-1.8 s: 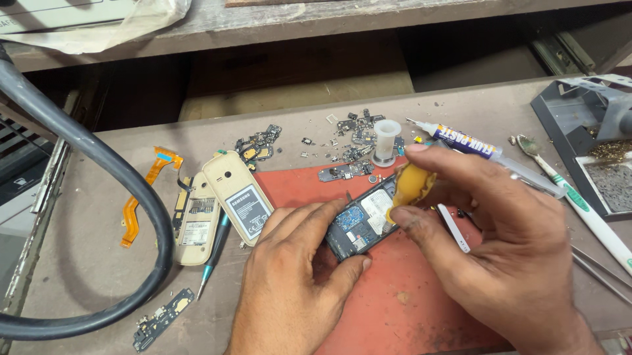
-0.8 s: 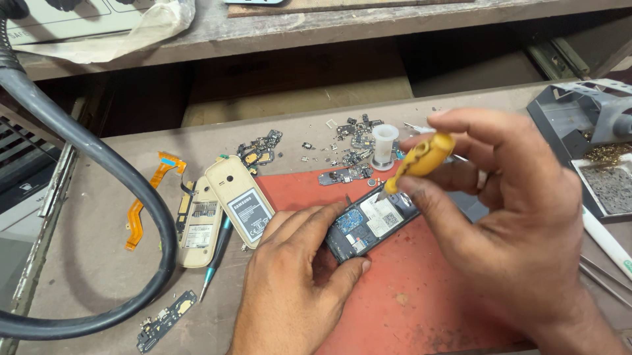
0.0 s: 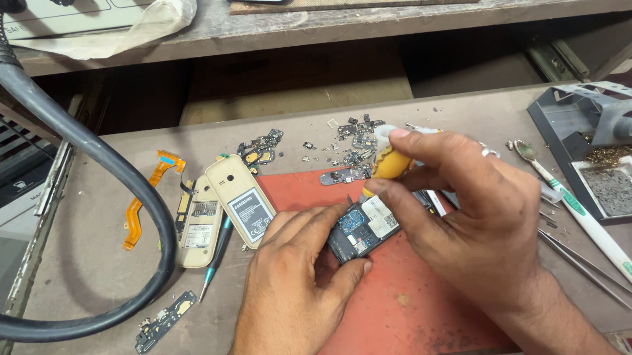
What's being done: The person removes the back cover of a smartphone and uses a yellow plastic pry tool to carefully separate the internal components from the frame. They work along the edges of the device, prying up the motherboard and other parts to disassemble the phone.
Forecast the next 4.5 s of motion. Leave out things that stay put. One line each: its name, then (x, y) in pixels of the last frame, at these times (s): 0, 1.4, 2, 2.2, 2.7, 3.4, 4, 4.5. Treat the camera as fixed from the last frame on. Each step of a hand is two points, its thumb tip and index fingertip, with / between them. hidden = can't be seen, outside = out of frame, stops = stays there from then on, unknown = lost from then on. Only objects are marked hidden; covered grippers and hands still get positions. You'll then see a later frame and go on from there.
right hand: (380, 181)/(396, 135) (379, 170)/(386, 146) (376, 167)/(388, 139) (384, 167)/(390, 132) (379, 165)/(385, 136) (393, 169)/(389, 131) (379, 182)/(386, 139) (382, 175)/(386, 142)

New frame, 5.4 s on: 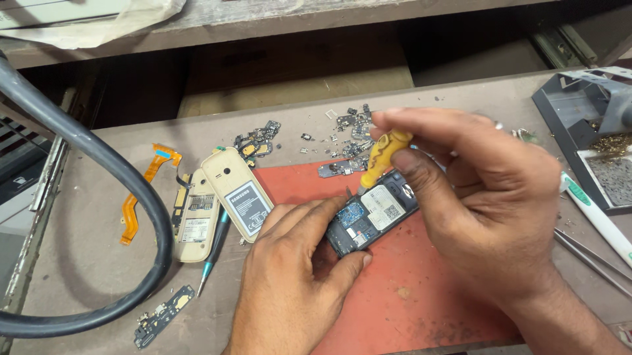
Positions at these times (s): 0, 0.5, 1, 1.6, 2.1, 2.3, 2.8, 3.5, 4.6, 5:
yellow-handled screwdriver: (381, 161) (384, 165) (384, 159) (380, 164) (386, 161) (386, 161) (383, 169) (386, 161) (478, 148) (473, 165)
right hand: (400, 160)/(396, 124) (382, 173)/(387, 133) (400, 157)/(401, 115) (380, 170)/(382, 130) (403, 155)/(405, 120) (409, 160)/(411, 125) (384, 171)/(385, 136) (379, 172)/(384, 116) (478, 154)/(510, 104) (479, 164)/(505, 136)

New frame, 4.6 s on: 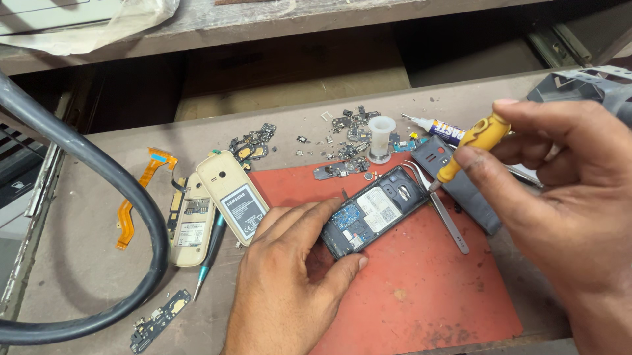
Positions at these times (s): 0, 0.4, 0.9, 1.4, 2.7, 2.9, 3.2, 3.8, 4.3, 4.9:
yellow-handled screwdriver: (470, 149) (465, 166) (464, 158) (462, 160) (502, 147) (509, 136) (499, 138) (488, 160) (481, 160) (472, 157)
right hand: (470, 154)/(500, 105) (471, 165)/(495, 136) (474, 155)/(487, 128) (475, 151)/(482, 126) (506, 148)/(555, 93) (512, 142)/(561, 91) (502, 145)/(555, 99) (487, 161)/(536, 124) (480, 162)/(530, 126) (468, 165)/(509, 130)

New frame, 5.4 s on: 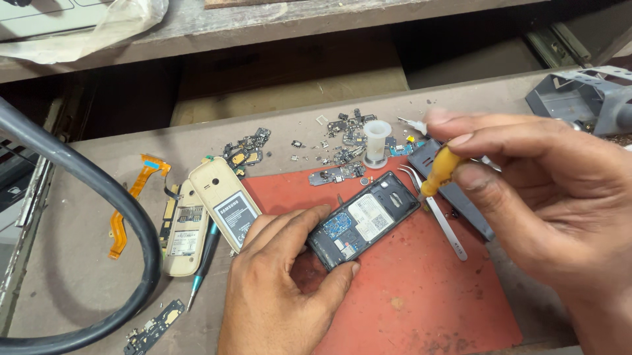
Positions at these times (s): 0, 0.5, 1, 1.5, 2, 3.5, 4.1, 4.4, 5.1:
yellow-handled screwdriver: (441, 170) (454, 162) (453, 167) (463, 162) (460, 157) (454, 165) stops
right hand: (465, 168)/(459, 144) (478, 144)/(481, 120) (474, 149)/(483, 122) (477, 147)/(492, 117) (481, 149)/(490, 109) (475, 150)/(483, 123) (467, 146)/(476, 114) (465, 152)/(471, 120) (462, 151)/(474, 115)

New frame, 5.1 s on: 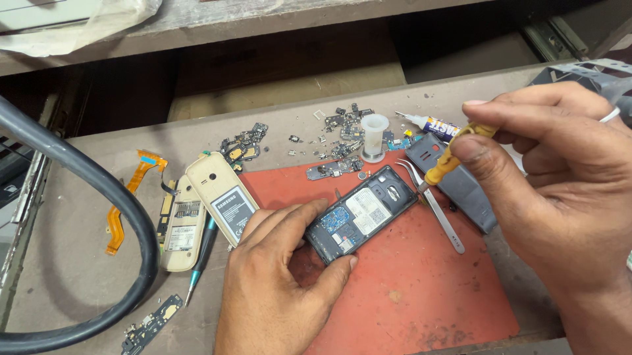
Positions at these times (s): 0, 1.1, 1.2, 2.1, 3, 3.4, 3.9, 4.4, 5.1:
right hand: (462, 144)/(474, 106) (470, 143)/(482, 121) (469, 137)/(482, 114) (474, 143)/(484, 116) (477, 149)/(478, 122) (484, 139)/(485, 115) (479, 138)/(482, 109) (466, 144)/(474, 105) (471, 138)/(481, 112)

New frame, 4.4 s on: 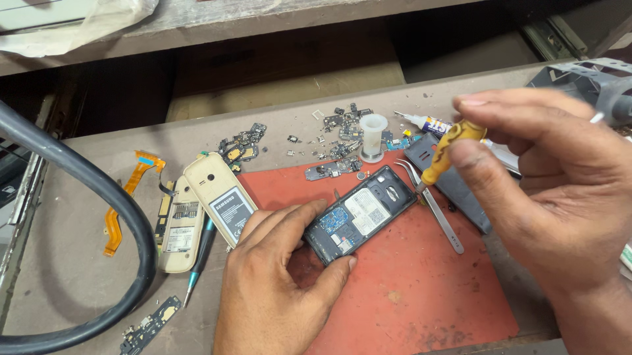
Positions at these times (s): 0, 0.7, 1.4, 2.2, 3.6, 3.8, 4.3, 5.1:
yellow-handled screwdriver: (447, 154) (454, 157) (450, 161) (446, 156) (456, 147) (461, 139) (436, 115) (430, 124)
right hand: (465, 144)/(473, 106) (470, 139)/(480, 112) (460, 146)/(475, 115) (462, 140)/(469, 108) (450, 154)/(467, 92) (454, 157)/(476, 89) (433, 125)/(459, 65) (417, 132)/(445, 87)

